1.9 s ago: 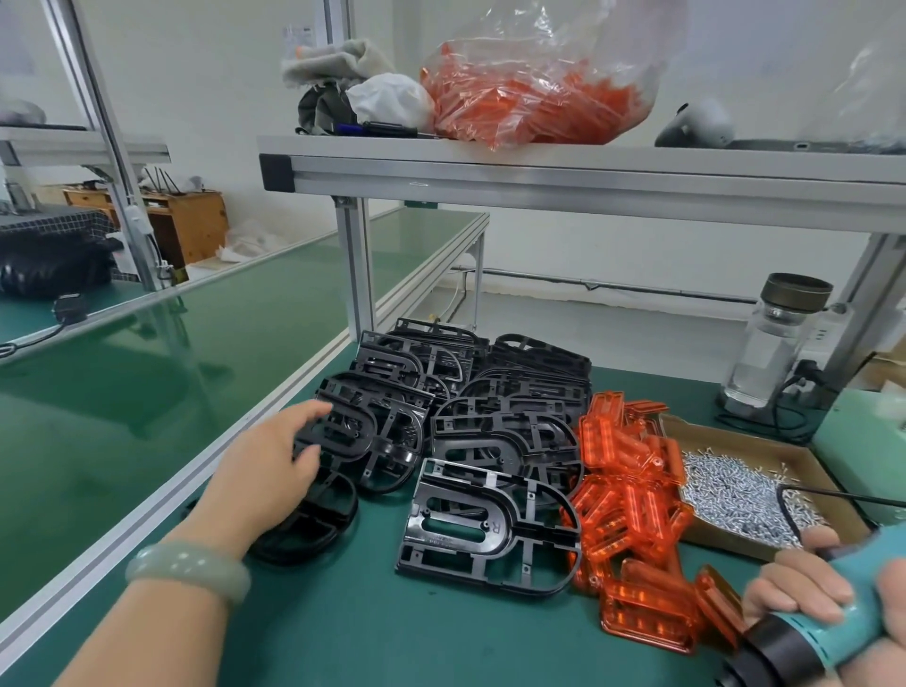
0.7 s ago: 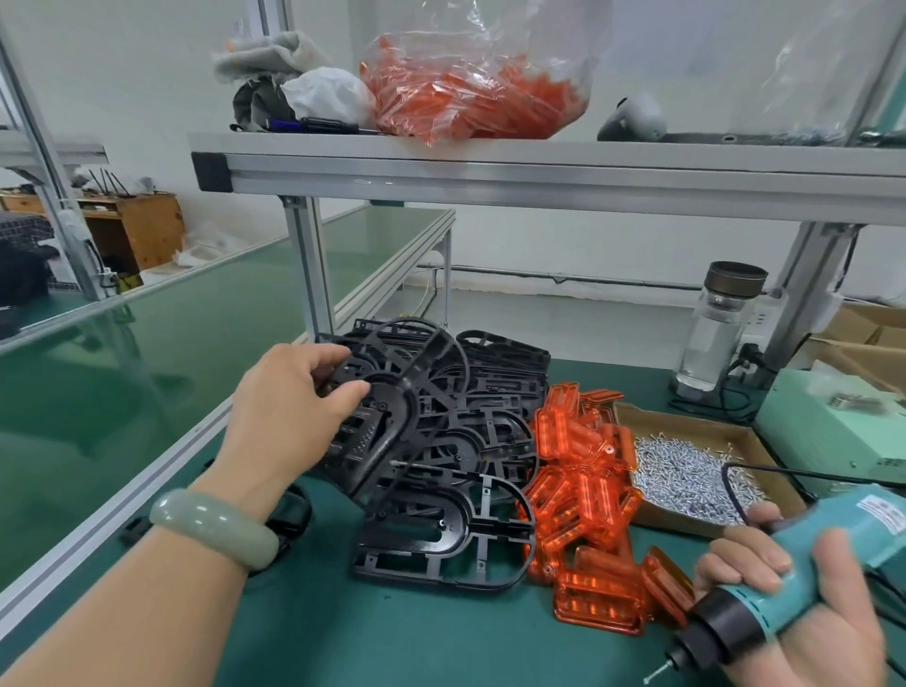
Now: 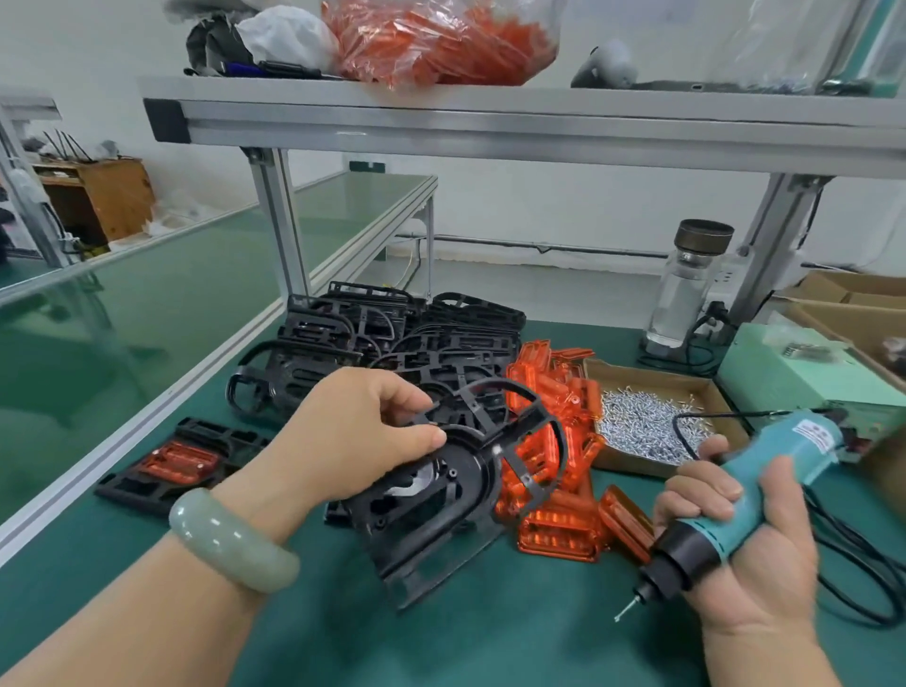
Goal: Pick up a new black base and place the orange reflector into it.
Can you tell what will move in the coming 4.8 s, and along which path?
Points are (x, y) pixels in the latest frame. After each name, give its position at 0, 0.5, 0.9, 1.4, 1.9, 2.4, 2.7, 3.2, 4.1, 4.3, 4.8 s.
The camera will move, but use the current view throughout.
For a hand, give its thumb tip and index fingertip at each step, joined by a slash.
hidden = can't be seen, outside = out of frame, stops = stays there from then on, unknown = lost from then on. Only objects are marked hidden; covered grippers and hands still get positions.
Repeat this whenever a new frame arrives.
teal electric screwdriver: (739, 503) (738, 498) (742, 488) (753, 493) (743, 493) (722, 490) (714, 491) (712, 491) (703, 499) stops
black plastic pedal base: (450, 489) (497, 634) (520, 632) stops
orange reflector: (627, 523) (627, 523) (627, 523) (633, 529) (596, 464) (587, 475) (587, 458) (555, 441) (475, 612) (478, 615) (483, 612)
left hand: (444, 433)/(433, 410) (518, 570)/(519, 543) (544, 558)/(553, 513) (639, 518)/(654, 470) (625, 492)/(623, 417) (620, 507)/(606, 438) (615, 482)/(567, 420) (545, 440)/(547, 411) (507, 574)/(517, 574) (514, 562)/(521, 558) (508, 565)/(511, 564)
right hand: (784, 460)/(723, 444) (790, 447)/(720, 431) (788, 440)/(717, 426) (798, 448)/(719, 432) (772, 447)/(702, 435) (730, 448)/(663, 441) (710, 450)/(649, 445) (729, 454)/(661, 446) (730, 457)/(658, 446) stops

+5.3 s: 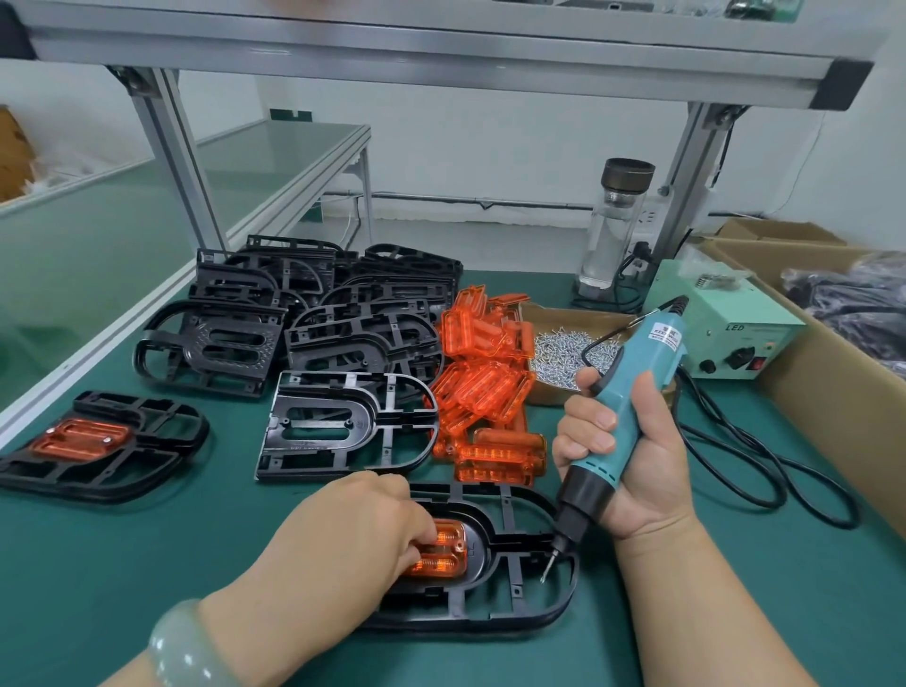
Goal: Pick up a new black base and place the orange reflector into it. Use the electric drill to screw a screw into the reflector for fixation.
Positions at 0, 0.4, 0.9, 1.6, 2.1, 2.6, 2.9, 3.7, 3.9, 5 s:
teal electric screwdriver: (623, 416) (624, 415) (642, 407) (672, 394) (676, 398) (676, 396) (675, 396) (703, 383) (664, 389) (675, 392)
orange reflector: (429, 551) (433, 548) (452, 531) hidden hidden hidden hidden (454, 524) stops
small silver screw: hidden hidden hidden hidden hidden hidden hidden hidden (469, 413) (483, 426)
left hand: (432, 519)/(446, 511) (428, 520)/(456, 503) (460, 490)/(483, 485) (578, 366)/(574, 375) (555, 373)/(562, 378) (561, 363)/(568, 371) (593, 362)/(582, 368) (456, 414)/(459, 384) (457, 414)/(463, 396) (474, 423)/(496, 424)
right hand: (644, 376)/(584, 374) (649, 374)/(586, 374) (663, 371)/(603, 369) (686, 359)/(630, 357) (701, 359)/(641, 357) (707, 360)/(642, 359) (706, 358)/(644, 357) (694, 338)/(677, 341) (657, 341)/(646, 347) (678, 352)/(654, 350)

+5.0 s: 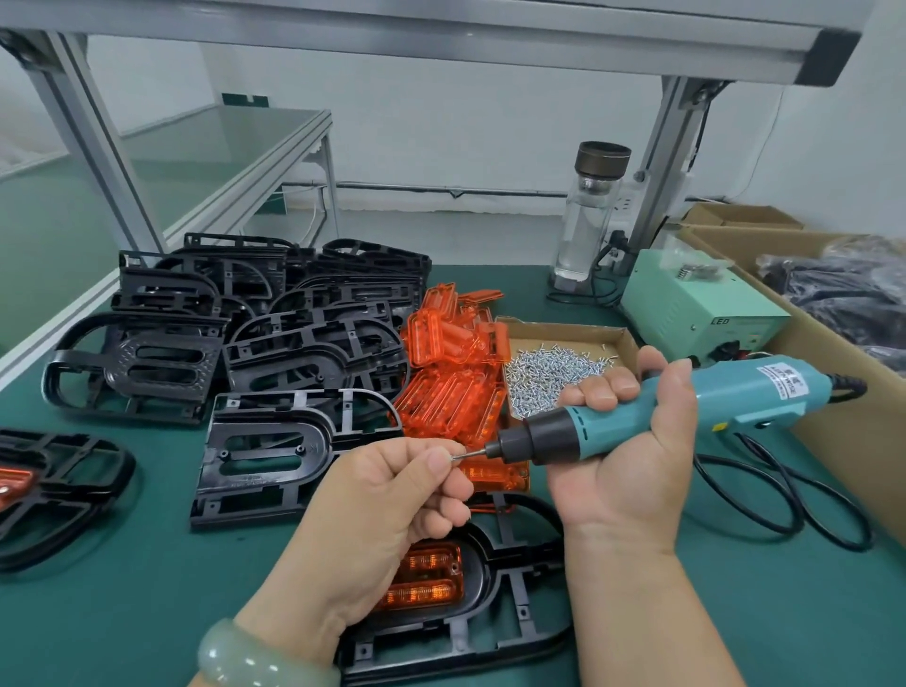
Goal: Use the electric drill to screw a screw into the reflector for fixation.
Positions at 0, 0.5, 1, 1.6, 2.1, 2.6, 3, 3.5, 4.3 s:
teal electric screwdriver: (672, 408) (687, 403) (680, 411) (711, 410) (674, 398) (662, 393) (661, 383) (650, 383) (587, 363)
small silver screw: (456, 458) (467, 461) (454, 468) (473, 513) (478, 549) (478, 555) (479, 559) (470, 567) (463, 576)
left hand: (445, 454)/(470, 454) (448, 454)/(469, 473) (444, 475)/(458, 461) (427, 561)/(439, 554) (446, 562)/(458, 553) (446, 562)/(459, 557) (446, 563)/(458, 551) (446, 564)/(461, 552) (449, 566)/(464, 558)
right hand: (675, 362)/(646, 360) (683, 373)/(651, 352) (672, 366)/(657, 362) (684, 369)/(656, 356) (617, 363)/(606, 366) (590, 368)/(587, 373) (587, 367)/(582, 370) (565, 376)/(563, 376) (489, 398)/(487, 372)

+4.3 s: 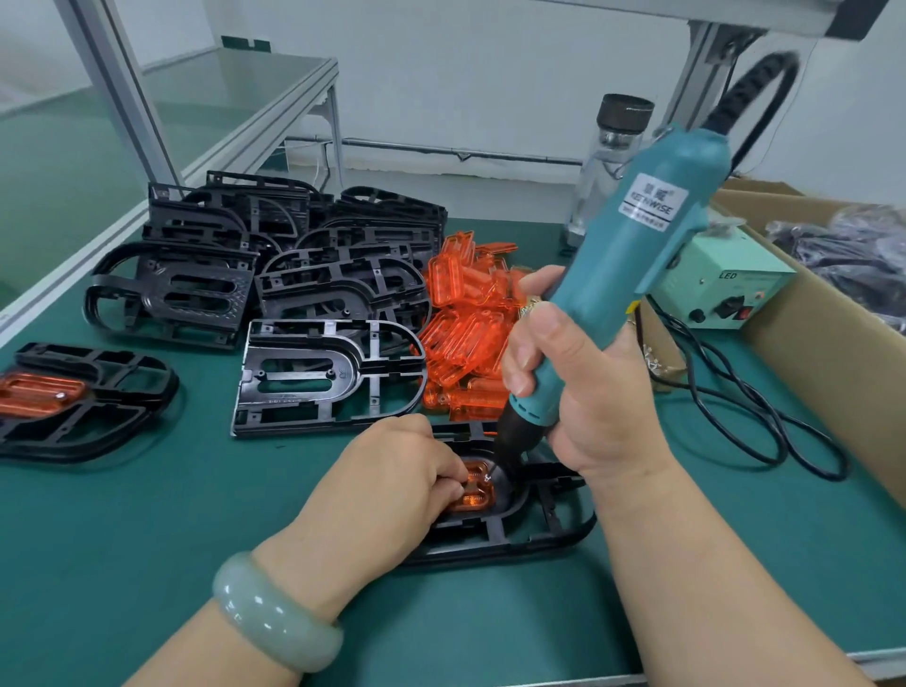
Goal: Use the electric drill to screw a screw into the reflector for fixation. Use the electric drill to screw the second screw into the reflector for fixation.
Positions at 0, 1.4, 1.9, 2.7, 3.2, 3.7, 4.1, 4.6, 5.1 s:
teal electric screwdriver: (616, 276) (623, 279) (624, 274) (711, 345) (693, 345) stops
left hand: (471, 472)/(484, 467) (468, 464)/(481, 454) (473, 467)/(485, 454) (505, 380)/(522, 374) (566, 322)/(595, 304) (567, 338)/(579, 332) (564, 328)/(567, 336) (581, 320)/(569, 324) (562, 307)/(583, 310)
right hand: (526, 306)/(521, 288) (520, 313)/(525, 289) (528, 316)/(526, 289) (716, 302)/(691, 296) (698, 308)/(675, 300) stops

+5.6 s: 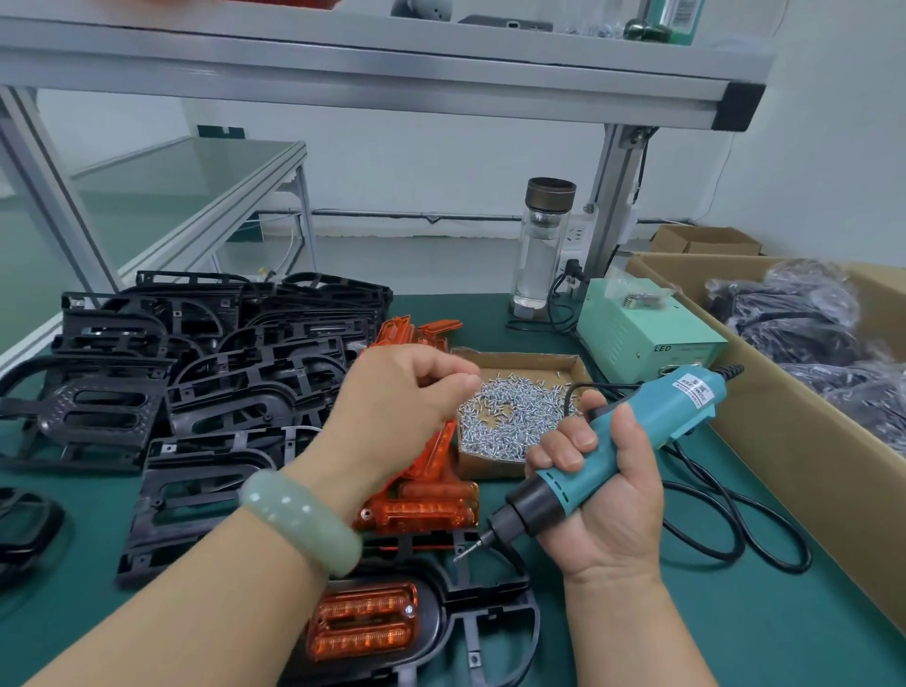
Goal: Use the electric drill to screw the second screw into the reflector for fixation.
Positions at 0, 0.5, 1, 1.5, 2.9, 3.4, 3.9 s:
teal electric screwdriver: (612, 446) (614, 456) (579, 475) (580, 473) hidden hidden (605, 470)
small silver screw: hidden hidden (372, 520) (372, 527) (403, 521) (395, 519) (383, 535)
left hand: (474, 374)/(479, 384) (386, 544)/(370, 505) (359, 519)/(379, 515) (371, 541)/(392, 521) (391, 521)/(404, 529) (391, 527)/(400, 517) (357, 547)/(367, 509)
right hand: (612, 403)/(591, 399) (620, 403)/(600, 407) (595, 421)/(576, 426) (590, 416)/(569, 419) unknown

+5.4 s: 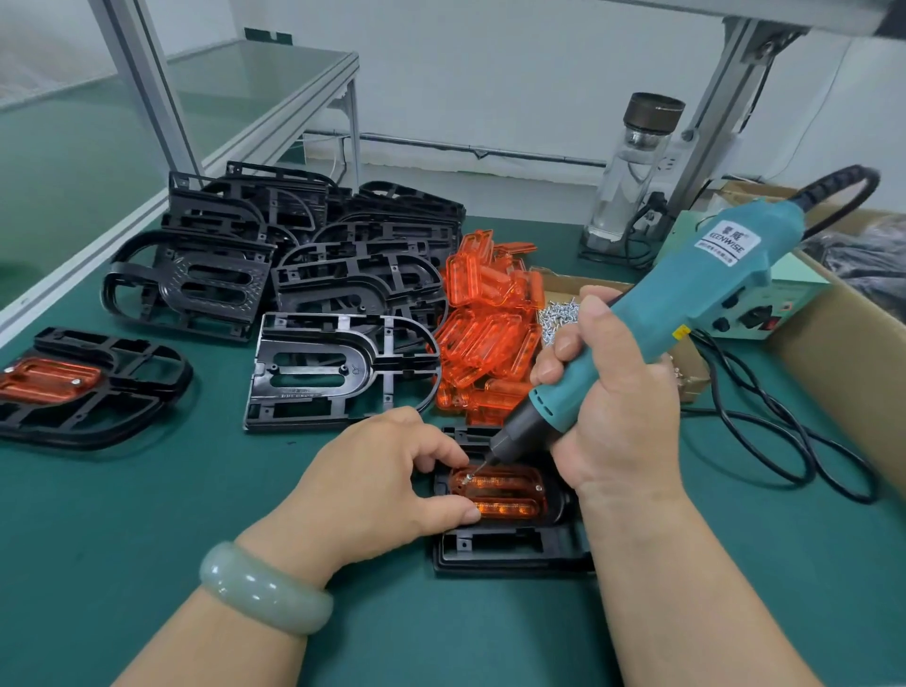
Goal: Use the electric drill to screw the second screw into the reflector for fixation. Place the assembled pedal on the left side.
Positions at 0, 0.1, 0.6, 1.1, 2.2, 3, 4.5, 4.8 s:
teal electric screwdriver: (654, 319) (650, 315) (627, 294) (542, 266) (548, 275) (727, 347) hidden hidden
left hand: (485, 515)/(473, 463) (483, 515)/(474, 463) (485, 517)/(475, 471) (491, 519)/(482, 489) (491, 518)/(481, 492) (494, 469)/(483, 437) unknown
right hand: (576, 302)/(582, 302) (570, 303)/(577, 300) (531, 305)/(537, 295) (438, 331)/(438, 293) (448, 338)/(451, 302) (714, 307)/(693, 297) unknown

